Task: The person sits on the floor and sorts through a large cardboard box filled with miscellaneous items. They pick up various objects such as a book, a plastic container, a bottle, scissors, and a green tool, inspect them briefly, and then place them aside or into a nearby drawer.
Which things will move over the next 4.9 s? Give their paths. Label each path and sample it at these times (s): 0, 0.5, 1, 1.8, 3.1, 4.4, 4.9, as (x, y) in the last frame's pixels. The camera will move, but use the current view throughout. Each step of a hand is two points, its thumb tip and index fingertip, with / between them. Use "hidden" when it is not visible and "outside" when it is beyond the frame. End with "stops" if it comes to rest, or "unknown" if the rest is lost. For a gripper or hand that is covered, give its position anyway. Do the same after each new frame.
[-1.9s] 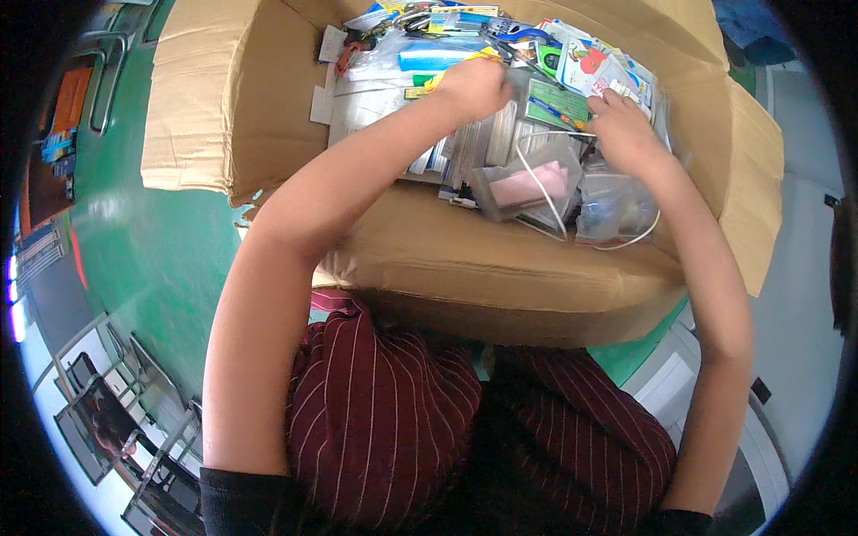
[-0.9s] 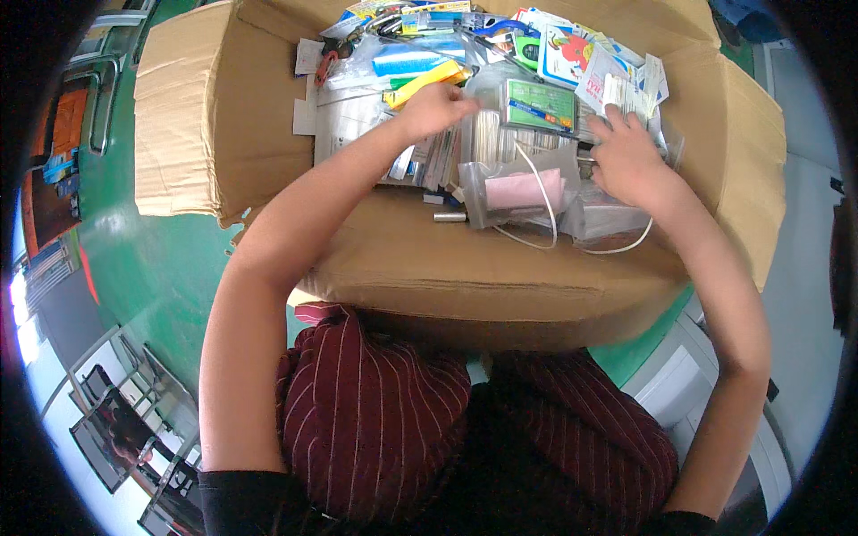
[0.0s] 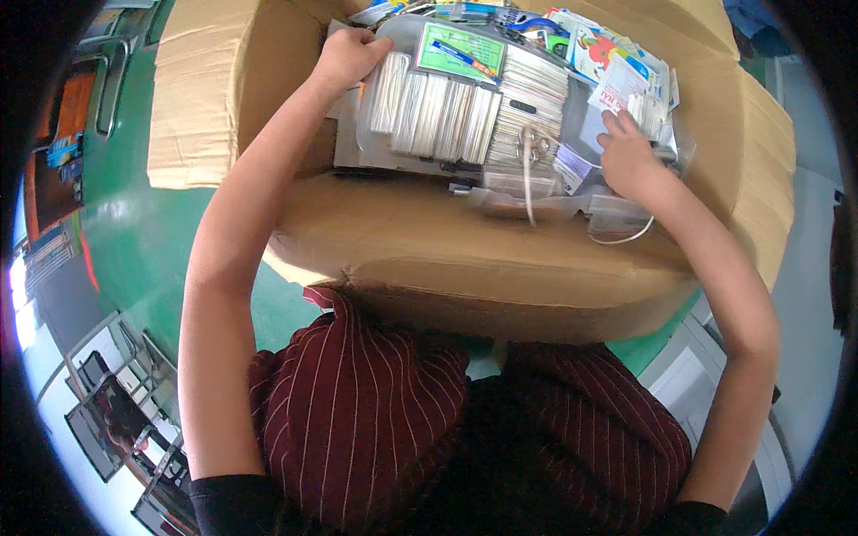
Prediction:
clear plastic tray of cards: (469, 102) (467, 105) (469, 106) (473, 103) (447, 59) hidden hidden
white cable: (527, 174) (584, 147) (532, 175) (665, 163) stops
left hand: (392, 44)/(376, 57) (386, 47)/(375, 51) (387, 49)/(374, 56) (385, 54)/(371, 65) (303, 35)/(324, 51) unknown
right hand: (609, 174)/(617, 161) (574, 133)/(577, 145) (528, 150)/(535, 157) (590, 137)/(594, 125) (570, 87)/(579, 87) unknown

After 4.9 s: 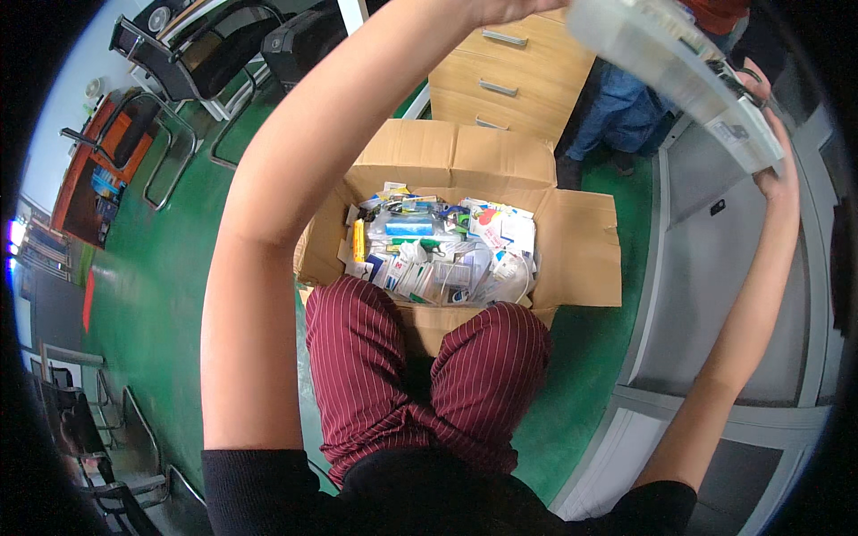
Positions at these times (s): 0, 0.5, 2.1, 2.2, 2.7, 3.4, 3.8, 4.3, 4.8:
Korean phrase book: (500, 222) (500, 222) (460, 221) (437, 230) (387, 281) stops
green and gray stamp: (460, 218) (460, 218) (460, 218) (460, 218) (460, 218) (479, 227) (498, 233) (486, 211) (520, 210)
left hand: outside (487, 131)/(495, 111) (392, 257)/(430, 269) (378, 260)/(424, 269) (376, 274)/(392, 269) (367, 272)/(376, 262) stops
right hand: (767, 114)/(753, 110) (724, 171)/(715, 166) (506, 213)/(501, 205) (486, 233)/(480, 224) (416, 328)/(398, 307) (487, 236)/(481, 214) (499, 233)/(505, 224) (497, 205)/(483, 204) (520, 212)/(485, 211)

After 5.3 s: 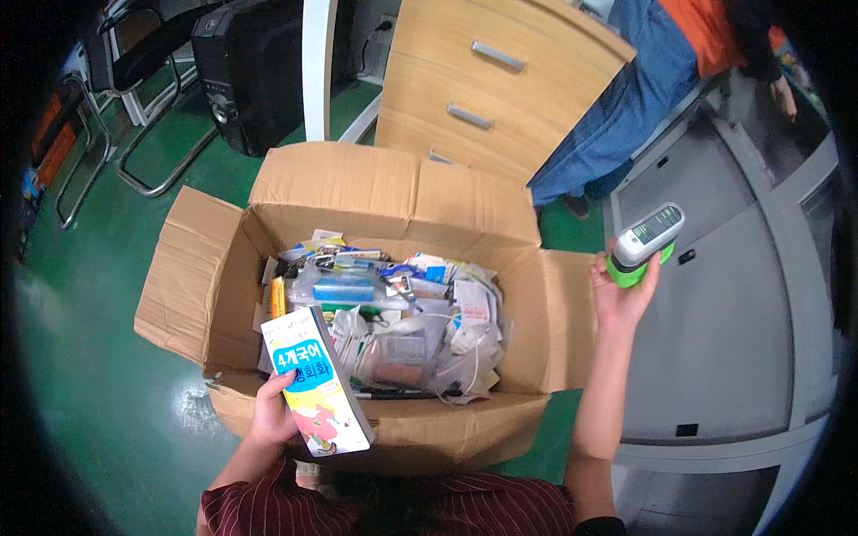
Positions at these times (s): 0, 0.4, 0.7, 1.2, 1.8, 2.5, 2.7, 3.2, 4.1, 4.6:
green and gray stamp: (645, 245) (687, 180) (594, 213) (602, 293) (669, 297) (667, 212) (667, 215) (679, 187) hidden hidden
right hand: (659, 256)/(631, 233) (697, 185)/(674, 182) (600, 232)/(624, 203) (615, 289)/(638, 306) (626, 304)/(688, 266) (671, 217)/(663, 219) (673, 217)/(662, 218) (685, 187)/(668, 187) (478, 310)/(467, 300) (463, 330)/(457, 329)

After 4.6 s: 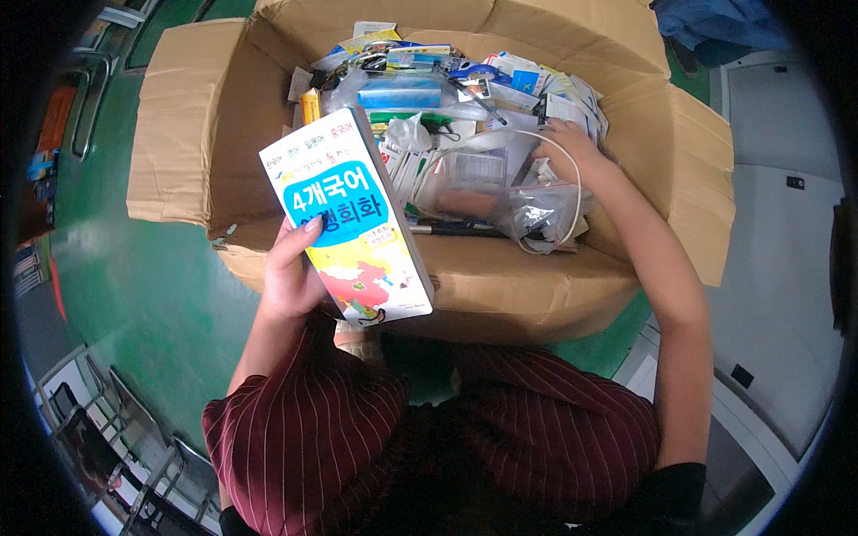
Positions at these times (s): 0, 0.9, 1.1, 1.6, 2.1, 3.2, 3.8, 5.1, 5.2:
Korean phrase book: (346, 217) (345, 227) (344, 225) (350, 227) (352, 222) (353, 222) (360, 197) hidden hidden
small white and blue carton: hidden (542, 107) (544, 108) (551, 102) (575, 95) (551, 128) (419, 191) hidden hidden
left hand: (310, 223)/(335, 182) (311, 234)/(337, 192) (315, 232)/(337, 189) (320, 228)/(340, 190) (320, 218)/(343, 180) (317, 212)/(350, 183) (339, 190)/(364, 144) (506, 353)/(525, 241) (516, 360)/(543, 262)
right hand: (550, 157)/(542, 155) (548, 125)/(559, 100) (538, 130)/(551, 95) (543, 116)/(570, 94) (591, 103)/(590, 91) (589, 189)/(539, 137) (427, 256)/(465, 182) unknown

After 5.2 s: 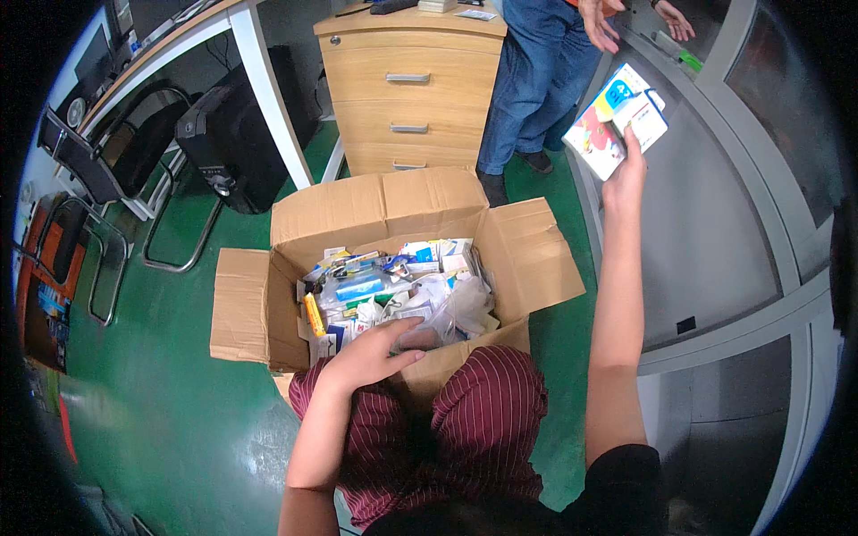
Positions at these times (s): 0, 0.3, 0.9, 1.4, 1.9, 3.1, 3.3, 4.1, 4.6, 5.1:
Korean phrase book: (607, 123) (607, 99) hidden hidden hidden hidden hidden hidden hidden hidden
small white and blue carton: (641, 122) (644, 90) hidden hidden hidden hidden hidden hidden hidden hidden
bagged clear lid with blue handle: (359, 285) (359, 285) (359, 285) (359, 285) (357, 291) (351, 279) (349, 279) (345, 293) (351, 296) (341, 309)
left hand: (419, 359)/(418, 323) (414, 365)/(414, 334) (426, 395)/(422, 356) (261, 452)/(270, 428) (266, 485)/(268, 453) (312, 503)/(311, 453) (311, 504)/(310, 452) (318, 302)/(325, 299) (336, 282)/(360, 280) (339, 307)/(349, 303)
right hand: (628, 129)/(623, 121) (634, 87)/(624, 79) (593, 146)/(581, 138) (438, 279)/(437, 278) (385, 283)/(381, 269) (369, 275)/(368, 267) (366, 276)/(371, 272) (371, 262)/(370, 271) (368, 295)/(369, 292) (369, 348)/(359, 317)

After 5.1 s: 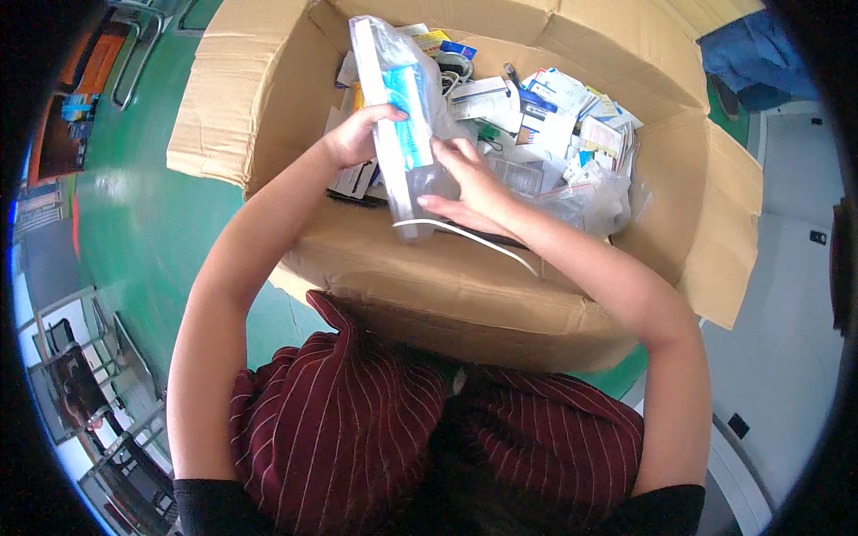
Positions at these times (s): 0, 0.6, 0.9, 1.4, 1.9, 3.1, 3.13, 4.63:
bagged clear lid with blue handle: (402, 121) (375, 123) (373, 124) (362, 124) (343, 116) hidden hidden hidden
left hand: (401, 114)/(422, 113) (357, 108)/(383, 103) (353, 108)/(384, 101) (334, 101)/(367, 88) (291, 87)/(334, 69) unknown
right hand: (423, 200)/(429, 142) (457, 127)/(460, 137) (436, 125)/(442, 137) (416, 151)/(427, 129) (413, 128)/(423, 107) unknown

